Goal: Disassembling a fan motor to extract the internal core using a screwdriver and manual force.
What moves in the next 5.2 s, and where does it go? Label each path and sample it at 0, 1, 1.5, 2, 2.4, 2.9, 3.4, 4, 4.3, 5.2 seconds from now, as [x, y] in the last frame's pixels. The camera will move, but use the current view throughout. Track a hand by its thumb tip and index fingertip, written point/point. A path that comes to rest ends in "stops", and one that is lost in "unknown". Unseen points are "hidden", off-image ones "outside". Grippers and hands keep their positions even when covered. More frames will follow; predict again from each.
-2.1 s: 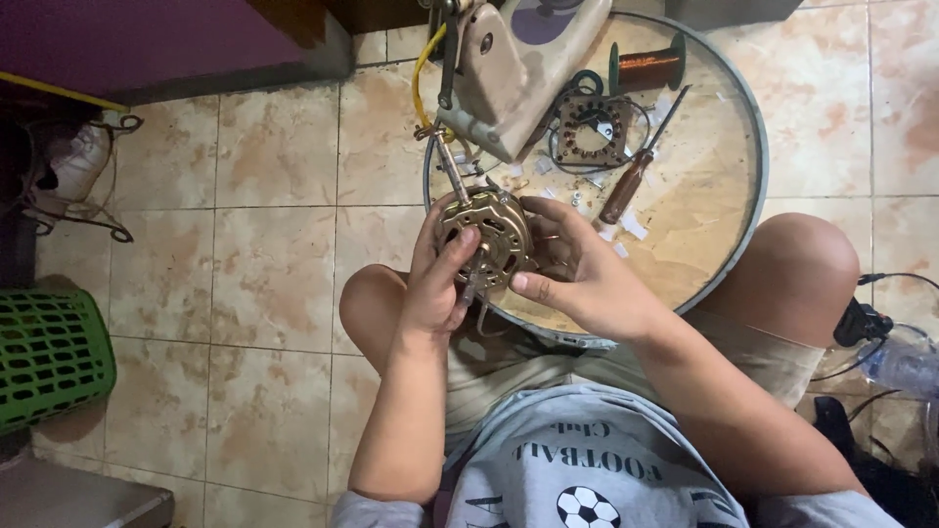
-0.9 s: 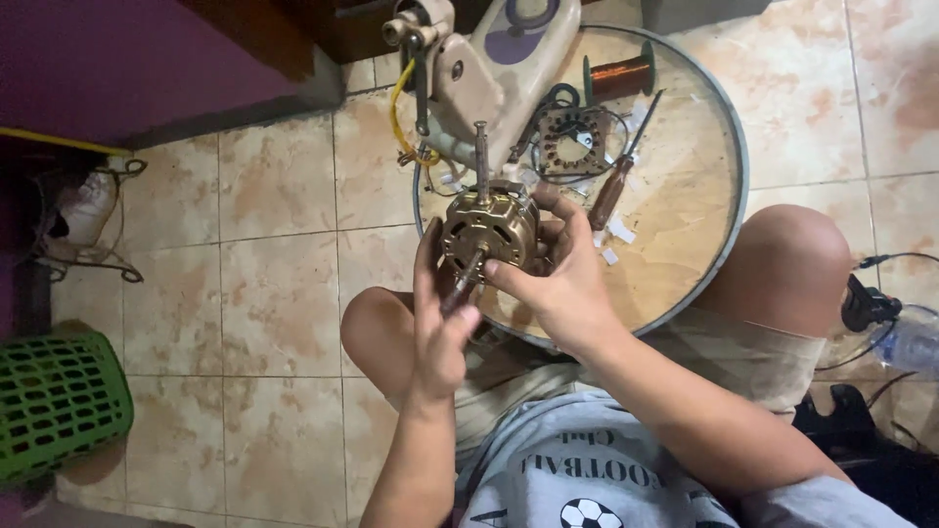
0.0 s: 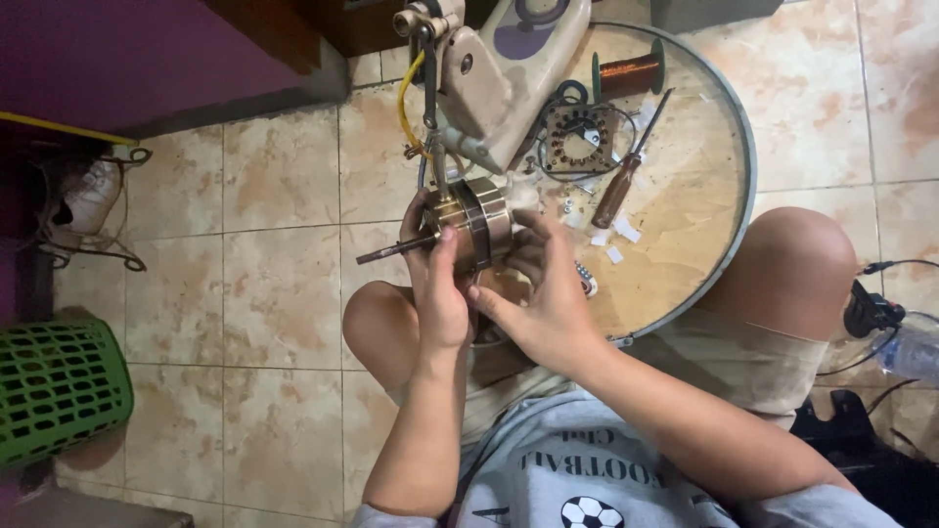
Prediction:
brass fan motor with shaft: [472, 224] [464, 232] [465, 239] [468, 239] [465, 245] [451, 239] [456, 240] [455, 239] [466, 244] [465, 243]
red and black handled screwdriver: [578, 270] [578, 270] [578, 270] [578, 270] [578, 270] [517, 240] [530, 233] [528, 214] [481, 198] [481, 198]
left hand: [455, 226]/[420, 192] [426, 226]/[414, 204] [426, 235]/[415, 213] [434, 242]/[419, 222] [440, 248]/[418, 224] [420, 250]/[408, 226] [421, 251]/[408, 229] [425, 248]/[409, 226] [443, 253]/[415, 231] [465, 253]/[426, 224]
right hand: [464, 291]/[521, 211] [564, 208]/[566, 203] [568, 209]/[571, 210] [541, 220]/[539, 199] [489, 243]/[477, 231] [525, 272]/[531, 263] [543, 266]/[550, 261] [538, 246]/[551, 235] [502, 259]/[499, 240] [482, 247]/[479, 238]

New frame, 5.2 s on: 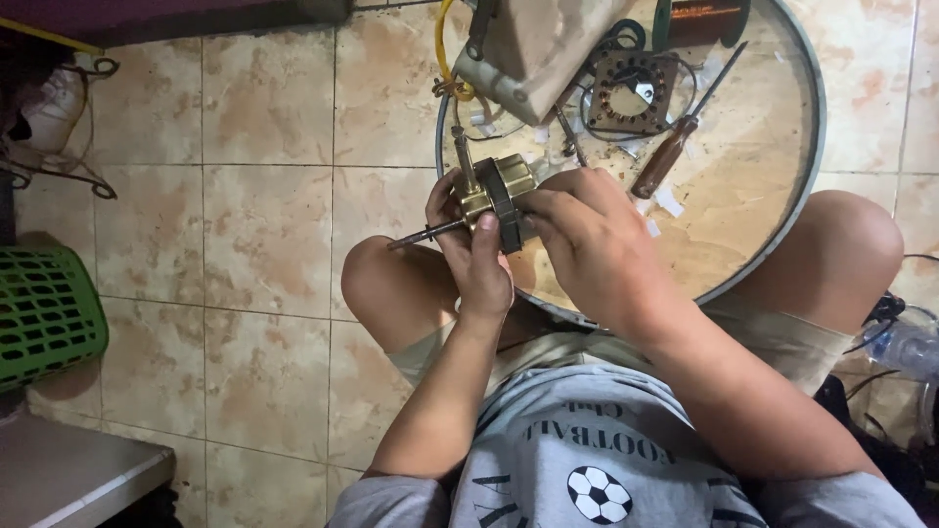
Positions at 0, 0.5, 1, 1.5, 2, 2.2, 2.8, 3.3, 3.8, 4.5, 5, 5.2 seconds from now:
left hand: [500, 214]/[455, 175] [496, 212]/[453, 171] [502, 210]/[457, 171] [498, 210]/[454, 168] [500, 212]/[457, 167] [507, 211]/[461, 167] [508, 204]/[465, 161] stops
right hand: [526, 209]/[523, 198] [530, 202]/[525, 202] [530, 198]/[528, 197] [526, 207]/[527, 194] [528, 205]/[538, 196] [531, 207]/[541, 194] [541, 209]/[541, 188] [542, 212]/[543, 190] [546, 204]/[546, 188] [541, 207]/[549, 189] [546, 204]/[555, 188] [547, 202]/[556, 188]

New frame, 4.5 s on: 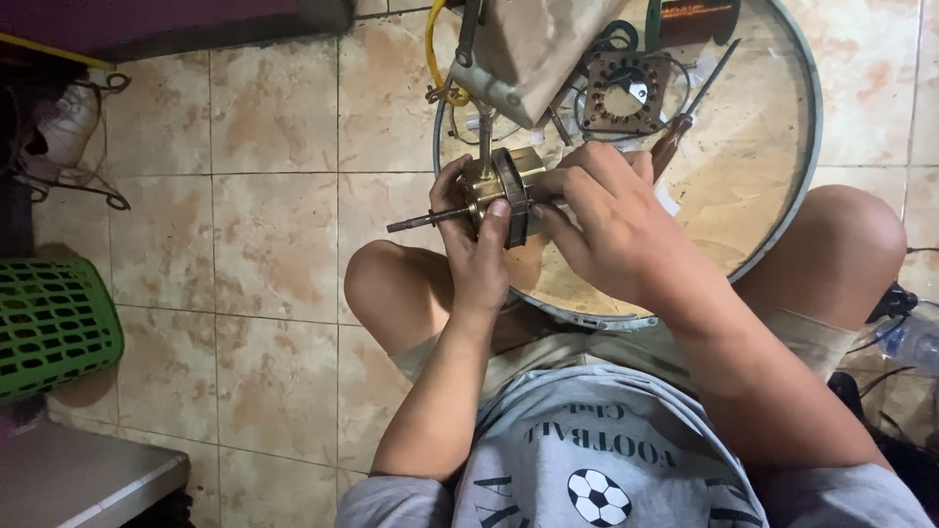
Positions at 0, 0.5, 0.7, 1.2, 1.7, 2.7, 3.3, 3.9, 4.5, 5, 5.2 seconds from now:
right hand: [533, 206]/[541, 188] [539, 202]/[546, 187] [540, 200]/[547, 187] [538, 201]/[540, 186] [539, 196]/[536, 182] [539, 196]/[540, 184] [536, 178]/[549, 160] [536, 201]/[556, 168] [535, 169]/[552, 145] [532, 199]/[555, 175] [535, 170]/[555, 149]

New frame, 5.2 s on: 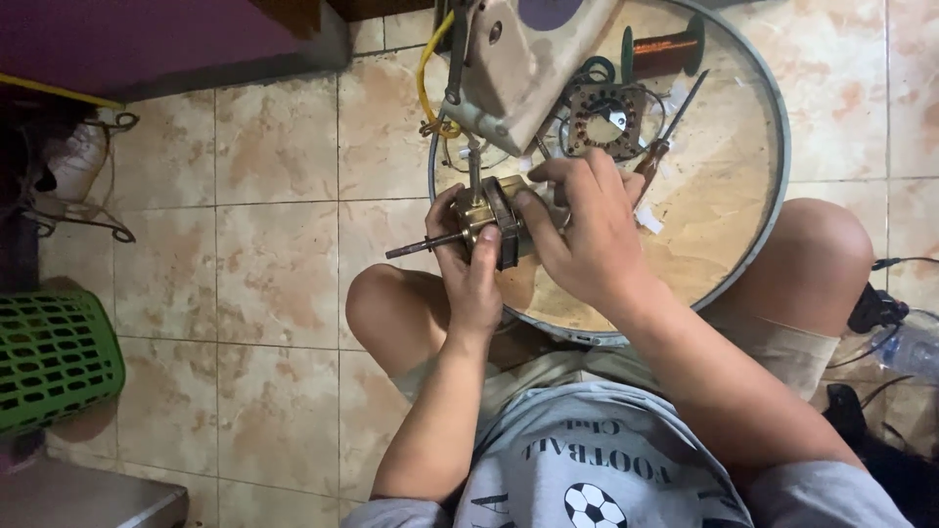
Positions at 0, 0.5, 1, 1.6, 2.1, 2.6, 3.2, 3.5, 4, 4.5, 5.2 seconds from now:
left hand: [500, 230]/[461, 192] [498, 227]/[460, 192] [490, 225]/[452, 189] [493, 228]/[455, 192] [496, 230]/[457, 192] [499, 230]/[459, 191] [495, 235]/[457, 195] [492, 235]/[455, 195] [492, 233]/[453, 194] [475, 227]/[440, 189] [473, 236]/[443, 191]
right hand: [519, 193]/[536, 174] [515, 219]/[531, 197] [516, 226]/[519, 213] [517, 228]/[514, 207] [523, 212]/[516, 200] [525, 218]/[521, 205] [518, 235]/[516, 212] [515, 230]/[516, 215] [518, 223]/[518, 205] [604, 177]/[600, 150] [591, 192]/[595, 184]

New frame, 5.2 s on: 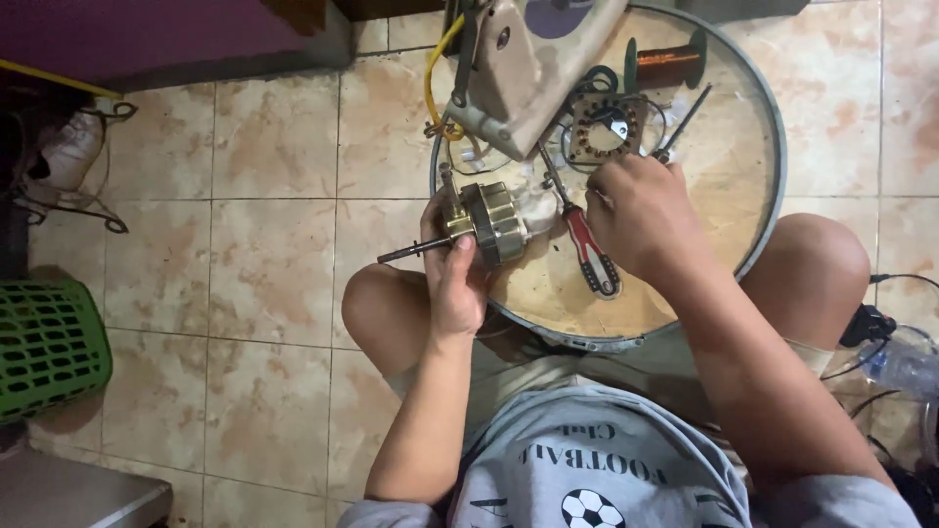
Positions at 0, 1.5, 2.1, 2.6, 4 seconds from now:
left hand: [475, 237]/[445, 191] [490, 311]/[459, 197] [479, 248]/[466, 192] [499, 248]/[467, 202] [518, 236]/[473, 200]
right hand: [592, 196]/[597, 189] [523, 250]/[542, 178] [536, 268]/[546, 165] [541, 288]/[541, 168] [545, 254]/[540, 237]

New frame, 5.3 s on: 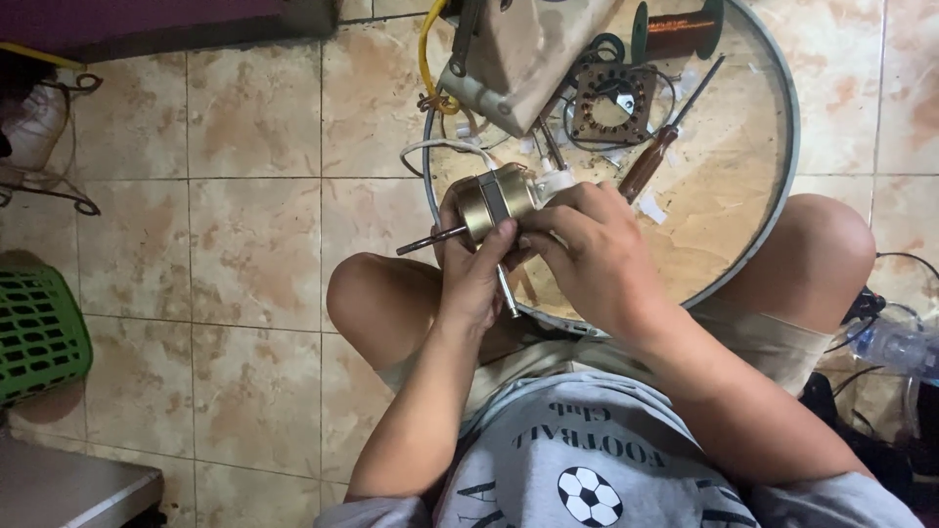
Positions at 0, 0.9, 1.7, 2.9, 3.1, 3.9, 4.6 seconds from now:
left hand: [514, 218]/[462, 183] [490, 244]/[459, 180] [495, 237]/[459, 180] [489, 232]/[454, 181] [494, 236]/[457, 180] stops

